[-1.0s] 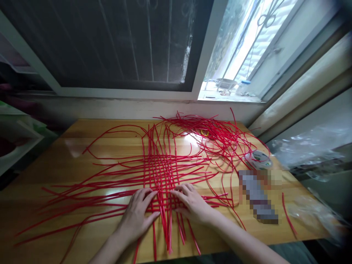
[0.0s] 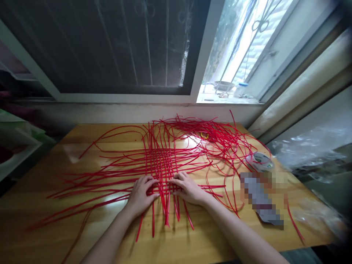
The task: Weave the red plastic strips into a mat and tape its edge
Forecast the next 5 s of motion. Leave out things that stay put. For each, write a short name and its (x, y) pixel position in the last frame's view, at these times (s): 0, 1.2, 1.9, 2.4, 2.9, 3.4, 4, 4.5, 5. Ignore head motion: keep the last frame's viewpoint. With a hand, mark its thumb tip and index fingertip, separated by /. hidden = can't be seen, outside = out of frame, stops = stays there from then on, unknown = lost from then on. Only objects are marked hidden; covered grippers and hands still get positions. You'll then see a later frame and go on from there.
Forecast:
left hand: (157, 194)/(159, 182) (158, 192)/(159, 180) (158, 193)/(159, 176) (158, 192)/(160, 179) (157, 191)/(159, 181) (157, 191)/(159, 182) (152, 189)/(157, 177) (166, 181)/(163, 168) (166, 181)/(163, 171)
right hand: (173, 194)/(168, 182) (173, 193)/(171, 179) (173, 194)/(172, 173) (173, 194)/(173, 179) (172, 193)/(171, 181) (172, 191)/(170, 181) (173, 183)/(170, 171) (169, 186)/(171, 167) (168, 185)/(170, 172)

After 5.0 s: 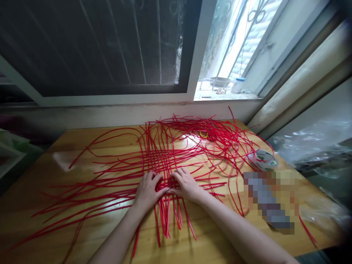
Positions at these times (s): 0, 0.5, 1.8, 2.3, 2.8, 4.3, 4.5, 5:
left hand: (166, 187)/(163, 177) (165, 185)/(161, 176) (159, 180)/(159, 179) (161, 181)/(159, 180) (158, 208)/(166, 181) (161, 196)/(169, 182) (160, 195)/(170, 184) (159, 208)/(169, 189)
right hand: (168, 192)/(170, 177) (168, 189)/(170, 174) (173, 179)/(172, 178) (174, 180)/(173, 179) (184, 208)/(171, 182) (179, 194)/(175, 189) (178, 191)/(174, 189) (182, 200)/(175, 192)

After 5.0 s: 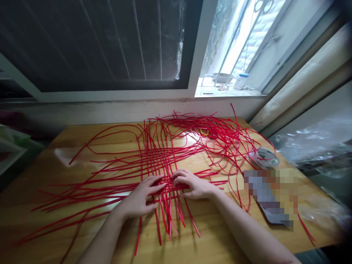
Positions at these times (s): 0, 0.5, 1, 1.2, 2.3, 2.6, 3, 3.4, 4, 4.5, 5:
left hand: (157, 205)/(168, 186) (158, 198)/(169, 194) (159, 198)/(165, 199) (157, 198)/(163, 199) (164, 193)/(161, 171) (156, 169)/(157, 161) (166, 176)/(163, 165) (166, 181)/(161, 166) (160, 178)/(158, 174) (160, 176)/(154, 166) (162, 180)/(159, 170)
right hand: (181, 197)/(173, 189) (179, 196)/(176, 194) (178, 191)/(175, 191) (178, 189)/(176, 190) (178, 178)/(170, 172) (181, 168)/(174, 161) (177, 165)/(173, 162) (173, 174)/(172, 168) (173, 173)/(173, 172) (171, 170)/(172, 167) (172, 179)/(171, 173)

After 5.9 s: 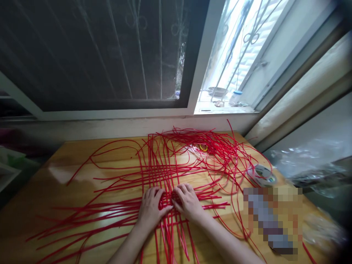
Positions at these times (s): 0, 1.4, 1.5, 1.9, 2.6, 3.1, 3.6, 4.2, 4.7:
left hand: (169, 206)/(165, 191) (164, 192)/(159, 183) (161, 188)/(157, 178) (161, 188)/(157, 178) (161, 188)/(157, 184) (166, 198)/(165, 186) (167, 197)/(163, 189) (165, 188)/(157, 173) (165, 188)/(156, 181)
right hand: (174, 200)/(173, 193) (171, 187)/(171, 184) (170, 186)/(168, 179) (167, 184)/(168, 178) (174, 182)/(175, 184) (181, 182)/(176, 183) (178, 192)/(174, 189) (168, 182)/(168, 171) (171, 183)/(171, 183)

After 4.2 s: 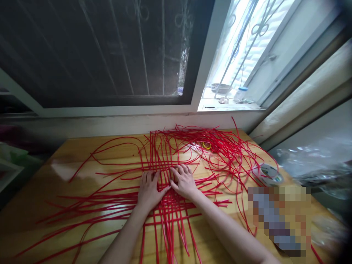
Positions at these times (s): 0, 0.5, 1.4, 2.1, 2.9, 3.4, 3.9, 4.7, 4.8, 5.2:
left hand: (168, 186)/(159, 172) (168, 187)/(158, 180) (115, 178)/(106, 178) (115, 188)/(109, 183) (122, 192)/(118, 195) (115, 189)/(110, 194) (148, 183)/(150, 178) (110, 180)/(97, 174) (119, 181)/(106, 173) (162, 197)/(156, 181)
right hand: (171, 180)/(171, 169) (174, 182)/(174, 182) unknown

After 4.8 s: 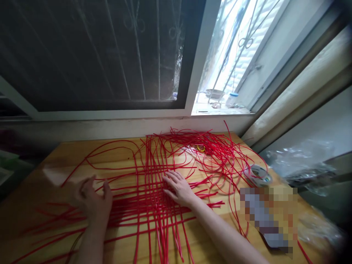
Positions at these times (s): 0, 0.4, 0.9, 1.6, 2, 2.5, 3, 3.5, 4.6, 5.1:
left hand: (113, 183)/(101, 175) (156, 199)/(151, 183) (157, 198)/(152, 186) (160, 187)/(154, 175) (161, 188)/(155, 184) (161, 194)/(158, 185) (159, 180)/(151, 169) (158, 182)/(152, 179) (160, 179)/(152, 165) (155, 194)/(155, 179)
right hand: (166, 192)/(163, 178) (167, 194)/(165, 182) (169, 193)/(167, 186) (164, 183)/(165, 176) (167, 186)/(167, 185) (167, 190)/(166, 187) (164, 180)/(165, 171) (164, 179)/(166, 179) (162, 179)/(164, 168) (165, 175)/(168, 176)

